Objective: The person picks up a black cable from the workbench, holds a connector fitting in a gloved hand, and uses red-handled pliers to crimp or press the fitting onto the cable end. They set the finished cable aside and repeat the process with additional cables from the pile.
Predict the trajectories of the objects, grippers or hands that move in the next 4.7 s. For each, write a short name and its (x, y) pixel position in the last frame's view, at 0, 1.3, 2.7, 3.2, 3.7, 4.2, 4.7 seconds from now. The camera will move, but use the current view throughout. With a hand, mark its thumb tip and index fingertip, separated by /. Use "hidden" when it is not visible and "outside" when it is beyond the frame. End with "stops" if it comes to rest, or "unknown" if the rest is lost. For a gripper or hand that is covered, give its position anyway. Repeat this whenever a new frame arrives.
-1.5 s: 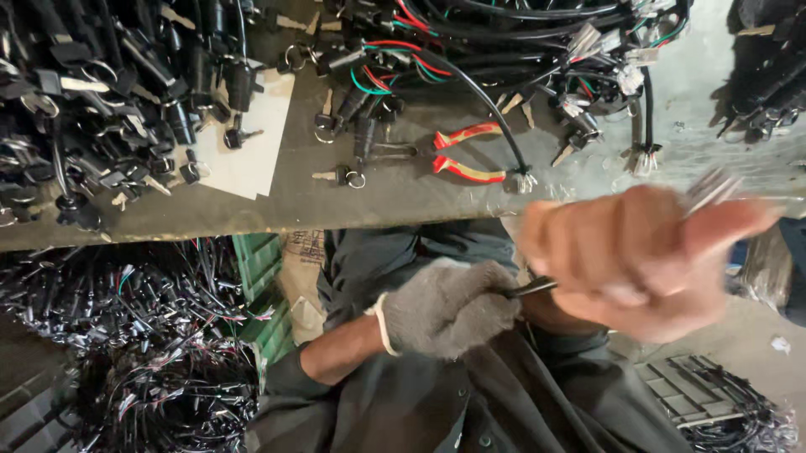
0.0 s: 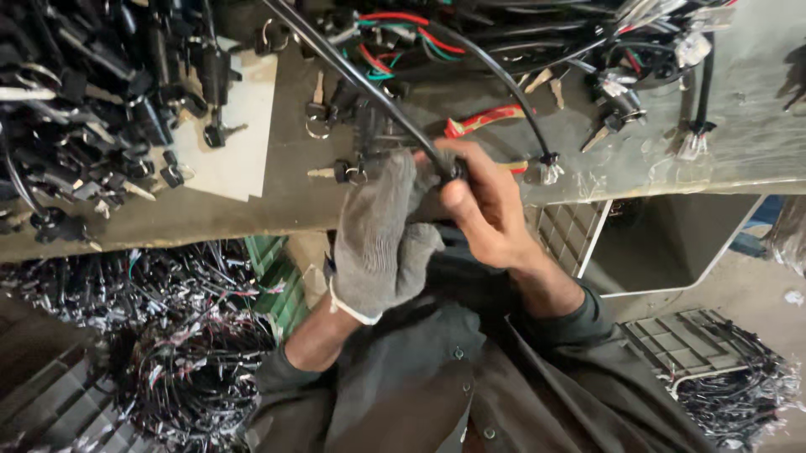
red-handled pliers: (463, 136) (454, 142) (454, 208) (448, 199) (444, 208) (440, 146) (440, 146)
black cable with key switch: (378, 98) (328, 84) (482, 103) (475, 97) (545, 134) hidden hidden
black cable with key switch: (476, 53) (476, 53) (476, 53) (476, 53) (476, 53) (515, 96) (555, 139)
left hand: (428, 223)/(397, 158) (364, 188)/(373, 160) (417, 219)/(386, 192) (425, 227)/(388, 153) (419, 274)/(410, 195) (152, 143)/(80, 96) (460, 272)/(479, 259)
right hand: (448, 186)/(436, 159) (438, 173)/(476, 118) (437, 201)/(460, 182) (428, 200)/(448, 179) (414, 219)/(443, 191) (442, 133)/(470, 74) (538, 230)/(567, 135)

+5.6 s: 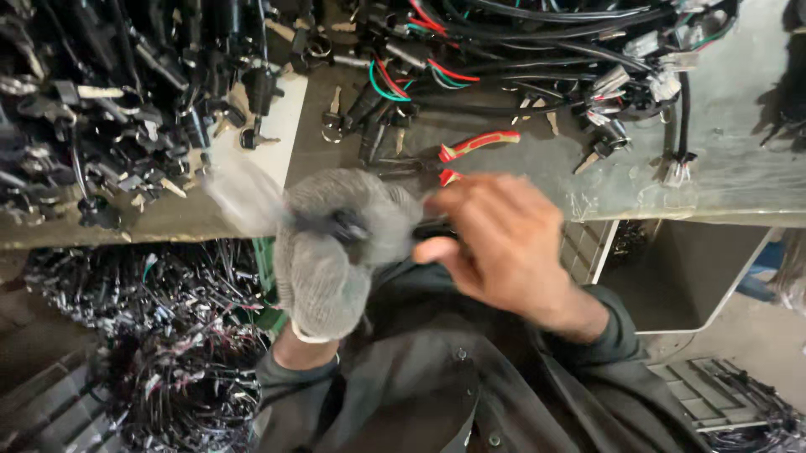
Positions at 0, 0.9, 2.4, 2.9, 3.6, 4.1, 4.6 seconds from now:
red-handled pliers: (446, 164) (446, 164) (446, 164) (446, 164) (503, 161) (452, 205) (450, 209)
black cable with key switch: (346, 226) (371, 163) (312, 167) (323, 166) (465, 121) (512, 153) (455, 122)
left hand: (360, 211)/(401, 205) (397, 205)/(402, 186) (441, 246)/(442, 196) (432, 253)/(435, 245) (414, 230)/(424, 208) (422, 257)/(426, 193) (428, 236)/(394, 173)
right hand: (441, 247)/(457, 215) (429, 198)/(397, 173) (436, 227)/(416, 202) (436, 269)/(406, 236) (482, 197)/(497, 152) (415, 199)/(456, 186) (447, 212)/(457, 189)

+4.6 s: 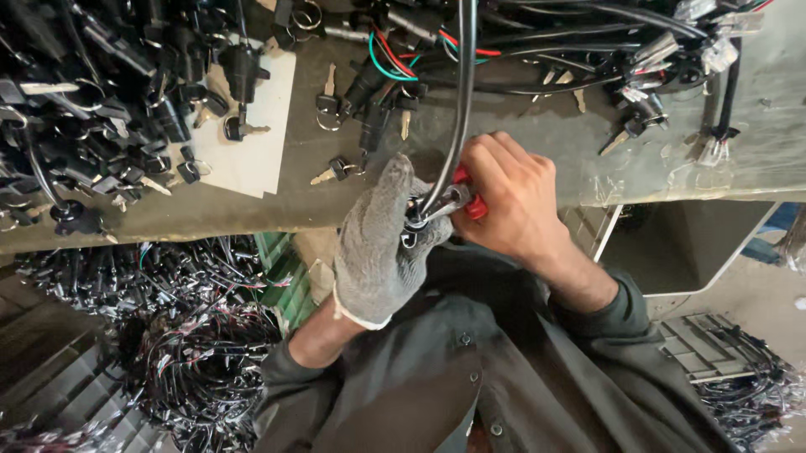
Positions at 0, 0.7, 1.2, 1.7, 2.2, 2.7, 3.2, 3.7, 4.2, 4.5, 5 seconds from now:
red-handled pliers: (461, 195) (464, 198) (457, 179) (475, 147) stops
black cable with key switch: (465, 94) (497, 98) (519, 97) hidden hidden hidden hidden hidden hidden hidden hidden
black cable with key switch: hidden hidden hidden hidden (515, 33) (508, 121) (389, 235) (319, 175) (338, 143) (351, 134) (526, 191)
left hand: (438, 226)/(401, 163) (443, 237)/(416, 161) (413, 212)/(380, 147) (316, 106)/(261, 32) (377, 102)/(343, 15) (466, 266)/(460, 201) (296, 216)/(337, 183) (262, 183)/(336, 196) (308, 156)/(372, 178) (383, 177)/(415, 180) (510, 223)/(522, 210)
right hand: (457, 196)/(468, 173) (431, 195)/(474, 184) (441, 184)/(463, 148) unknown

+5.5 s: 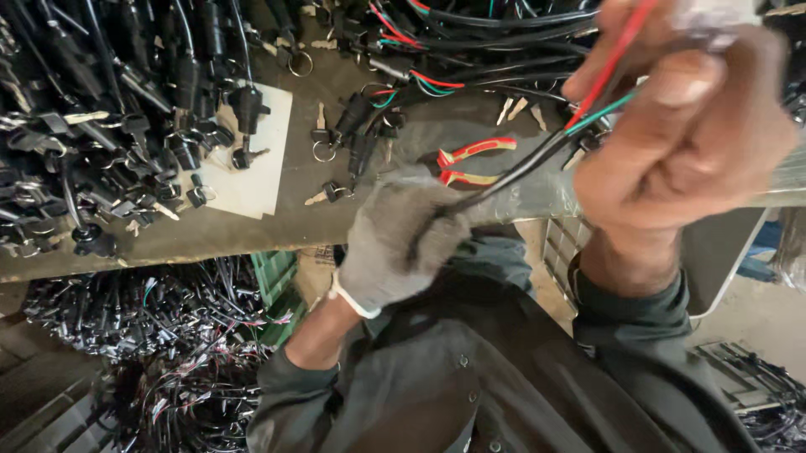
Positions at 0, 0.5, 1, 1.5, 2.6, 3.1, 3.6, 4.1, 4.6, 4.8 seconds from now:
black cable with key switch: (497, 186) (329, 205) (305, 209) (301, 186) (287, 199) (292, 230) (291, 244) (319, 223) (318, 230) (319, 220)
left hand: (457, 218)/(459, 198) (392, 186)/(386, 157) (392, 213)/(388, 193) (385, 216)/(380, 202) (388, 220)/(377, 210) (395, 232)/(394, 230) (383, 238)/(388, 214) (401, 220)/(387, 199) (425, 230)/(400, 212) (419, 226)/(397, 205)
right hand: (711, 65)/(701, 34) (441, 204)/(426, 179) (435, 204)/(425, 174) (445, 221)/(420, 226) (418, 227)/(433, 187) (431, 218)/(439, 174) (442, 214)/(452, 175) (429, 224)/(437, 185) (437, 227)/(430, 192) (434, 230)/(421, 193)

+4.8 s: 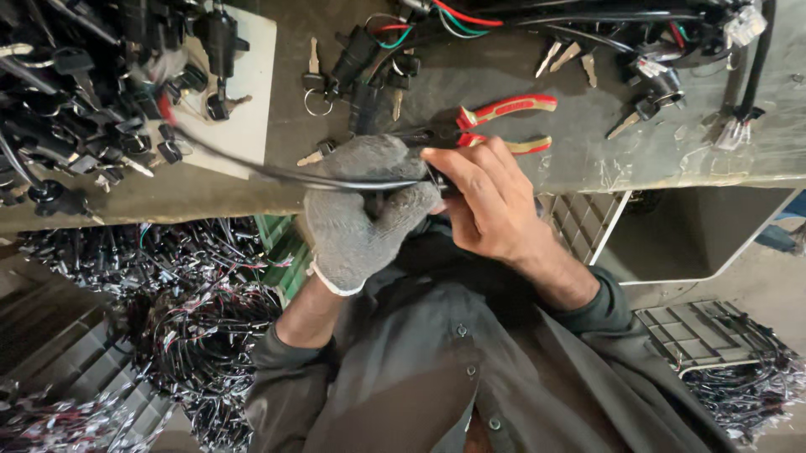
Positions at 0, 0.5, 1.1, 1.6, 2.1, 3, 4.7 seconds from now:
red-handled pliers: (467, 128) (467, 128) (467, 128) (468, 127) (477, 152) (477, 190) (475, 118)
black cable with key switch: (315, 181) (297, 161) (304, 187) (379, 46) (549, 104) (528, 79) hidden
left hand: (431, 193)/(406, 167) (445, 208)/(435, 158) (436, 226)/(437, 213) (392, 162)/(401, 129) (432, 231)/(433, 172) (439, 203)/(403, 166) (357, 92)/outside
right hand: (447, 194)/(436, 154) (440, 192)/(427, 179) (439, 231)/(405, 190) (448, 177)/(487, 104) (474, 167)/(476, 143) (450, 180)/(481, 160) outside

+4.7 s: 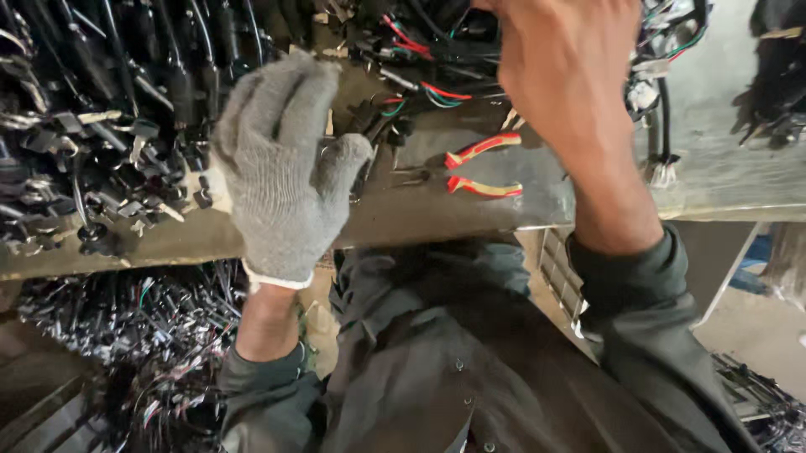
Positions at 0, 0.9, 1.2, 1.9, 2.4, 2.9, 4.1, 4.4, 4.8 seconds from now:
black cable with key switch: hidden (446, 157) (384, 295) (542, 273) (394, 177) (317, 229) (306, 202) (318, 282) (350, 116)
left hand: (363, 150)/(311, 81) (412, 231)/(426, 211) (325, 207)/(365, 206) (535, 307)/(517, 256) (405, 219)/(429, 204) (432, 232)/(410, 198) (433, 235)/(440, 195) (427, 286)/(437, 245) (421, 224)/(425, 186)
right hand: (511, 36)/(494, 28) (428, 256)/(440, 230) (420, 309)/(412, 275) (786, 303)/(704, 342) (460, 213)/(434, 173) (447, 217)/(439, 189) (435, 225)/(416, 214) (434, 272)/(399, 256) (419, 231)/(430, 187)

